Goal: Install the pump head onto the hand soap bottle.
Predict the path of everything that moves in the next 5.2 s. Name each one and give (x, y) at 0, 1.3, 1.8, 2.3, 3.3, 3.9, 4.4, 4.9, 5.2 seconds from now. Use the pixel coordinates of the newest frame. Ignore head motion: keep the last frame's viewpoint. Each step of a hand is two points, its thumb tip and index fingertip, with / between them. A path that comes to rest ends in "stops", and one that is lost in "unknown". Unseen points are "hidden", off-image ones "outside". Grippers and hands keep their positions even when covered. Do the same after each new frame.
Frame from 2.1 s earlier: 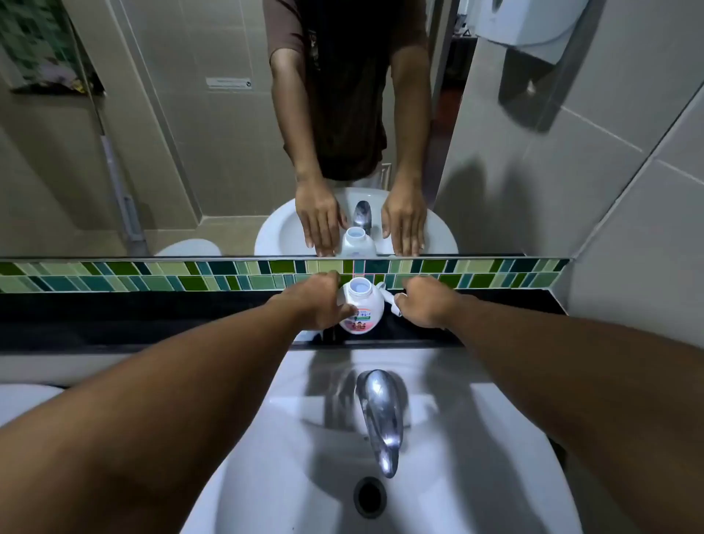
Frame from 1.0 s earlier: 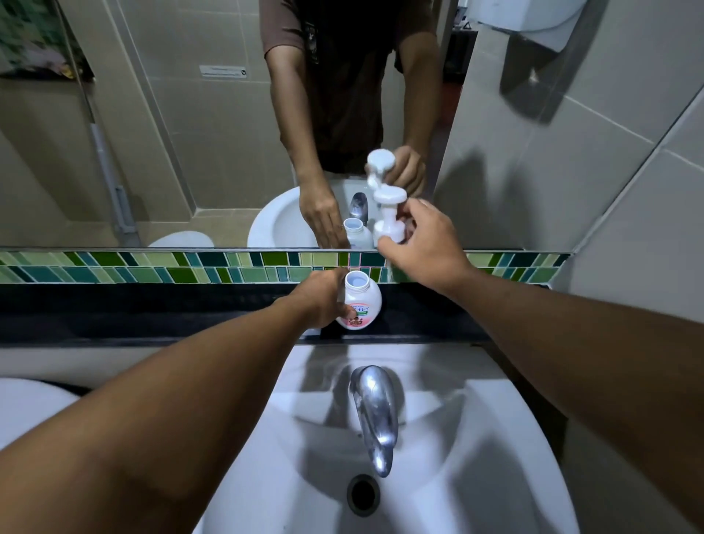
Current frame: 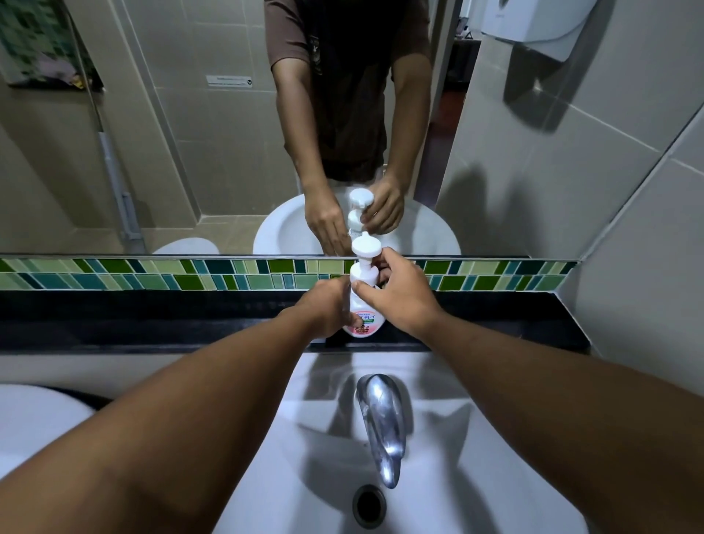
left hand: (359, 322)/(353, 288) (364, 311)/(360, 281) (365, 307)/(355, 274) (362, 308)/(355, 273) (360, 308)/(354, 275) (359, 308)/(349, 272) (358, 310)/(352, 276) (357, 318)/(351, 283) (358, 319)/(349, 285)
right hand: (355, 284)/(367, 268) (351, 283)/(366, 262) (358, 280)/(368, 262) (353, 286)/(370, 272) (343, 279)/(370, 268) (355, 283)/(359, 265) (345, 281)/(359, 267) (336, 290)/(363, 267) (340, 292)/(361, 268)

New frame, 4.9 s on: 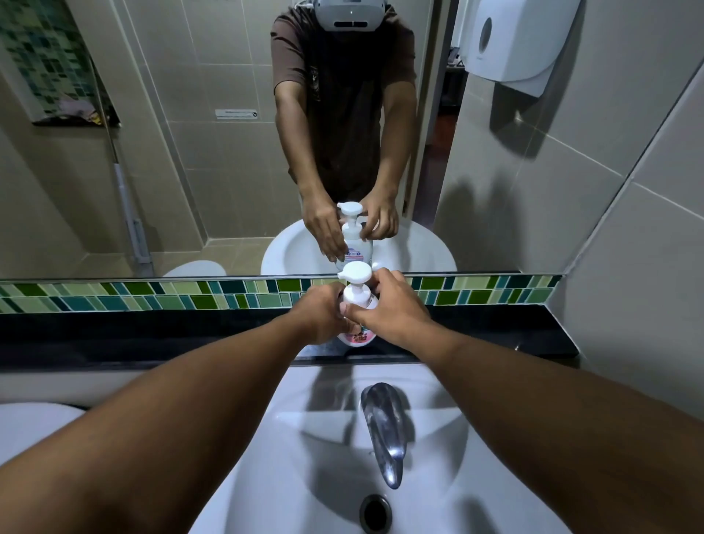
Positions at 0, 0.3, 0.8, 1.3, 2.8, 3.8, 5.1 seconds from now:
white soap pump head: (356, 284) (359, 287) (364, 286) (365, 287) (369, 295) (361, 291) (359, 289)
right hand: (340, 305)/(364, 284) (344, 307)/(362, 285) (344, 304)/(370, 284) (349, 307)/(373, 282) (359, 308)/(375, 302) (354, 282)/(362, 279) (352, 281)/(367, 279)

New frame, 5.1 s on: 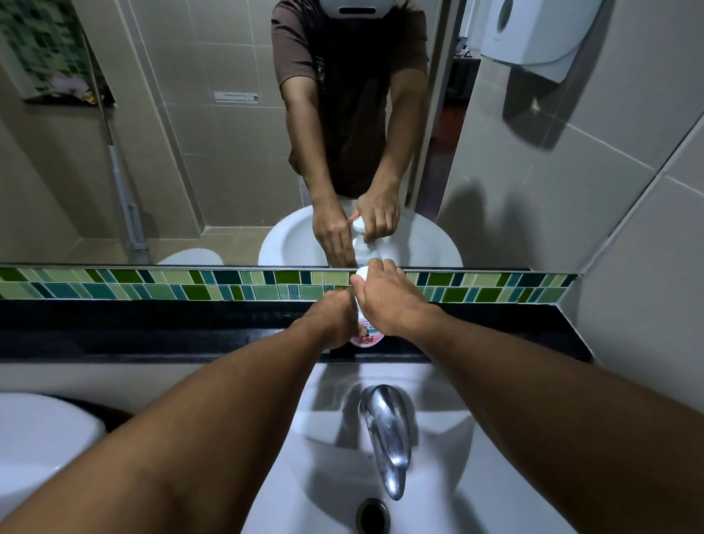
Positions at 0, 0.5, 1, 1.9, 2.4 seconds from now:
right hand: (356, 275)/(372, 274) (355, 274)/(370, 272) (377, 249)/(372, 263) (368, 270)/(371, 278) (369, 270)/(371, 276)

